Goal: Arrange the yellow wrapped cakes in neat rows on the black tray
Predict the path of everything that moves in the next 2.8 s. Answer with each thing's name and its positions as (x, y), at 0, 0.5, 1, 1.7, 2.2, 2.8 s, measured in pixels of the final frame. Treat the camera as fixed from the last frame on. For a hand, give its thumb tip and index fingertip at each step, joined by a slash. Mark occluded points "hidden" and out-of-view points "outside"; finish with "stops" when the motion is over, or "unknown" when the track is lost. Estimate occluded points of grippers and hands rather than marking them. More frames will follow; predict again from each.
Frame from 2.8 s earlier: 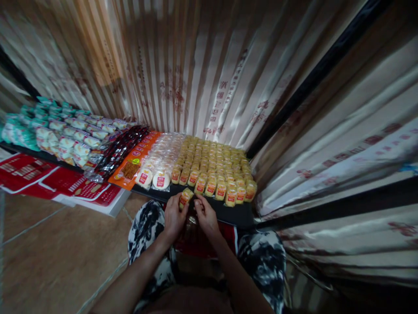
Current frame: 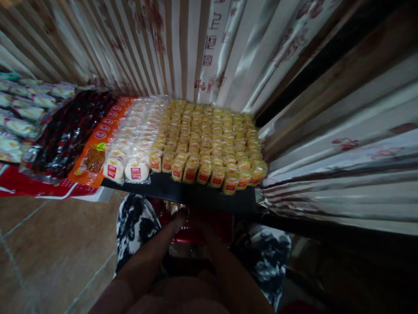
yellow wrapped cake: hidden hidden hidden (173, 214) (159, 182) (165, 169)

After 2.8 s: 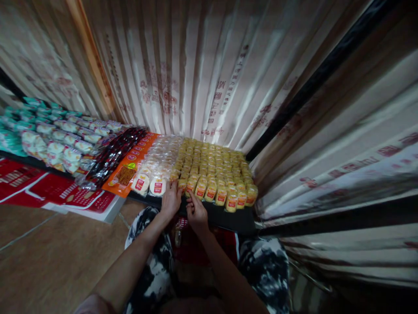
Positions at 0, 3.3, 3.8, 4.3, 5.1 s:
yellow wrapped cake: hidden hidden (183, 232) (183, 221) (185, 214)
left hand: (180, 188)/(178, 180) (184, 226)/(184, 229) (187, 226)/(188, 231) (190, 229)/(188, 227) (187, 227)/(185, 213)

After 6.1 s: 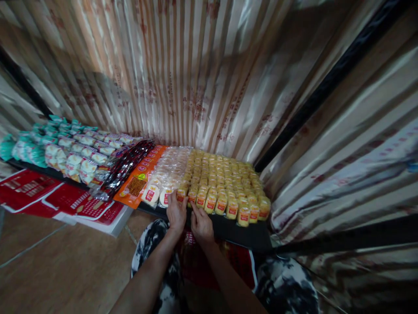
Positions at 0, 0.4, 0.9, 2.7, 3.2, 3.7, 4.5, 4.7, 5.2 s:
yellow wrapped cake: hidden hidden hidden hidden hidden (199, 255) (211, 243) (216, 236) (226, 214)
left hand: (185, 197)/(177, 190) (184, 201)/(178, 193) (184, 201)/(182, 197) (199, 250)/(201, 253) unknown

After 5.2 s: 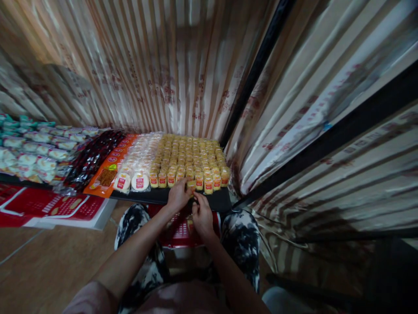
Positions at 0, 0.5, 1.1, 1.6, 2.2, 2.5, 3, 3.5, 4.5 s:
yellow wrapped cake: (191, 185) (199, 183) stops
left hand: (189, 188)/(190, 180) (195, 187)/(197, 178) (198, 187)/(198, 179) (197, 196)/(202, 188) stops
right hand: (196, 204)/(192, 193) (200, 202)/(198, 189) (201, 201)/(198, 188) (204, 203)/(201, 190) (211, 199)/(207, 184) (210, 198)/(206, 184) (213, 198)/(209, 185) (215, 192)/(214, 178) (219, 186)/(223, 175)

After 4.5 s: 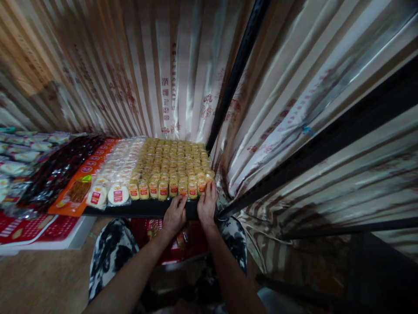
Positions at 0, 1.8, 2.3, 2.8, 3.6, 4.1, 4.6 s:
yellow wrapped cake: hidden hidden hidden hidden (164, 223) (169, 198) (171, 194)

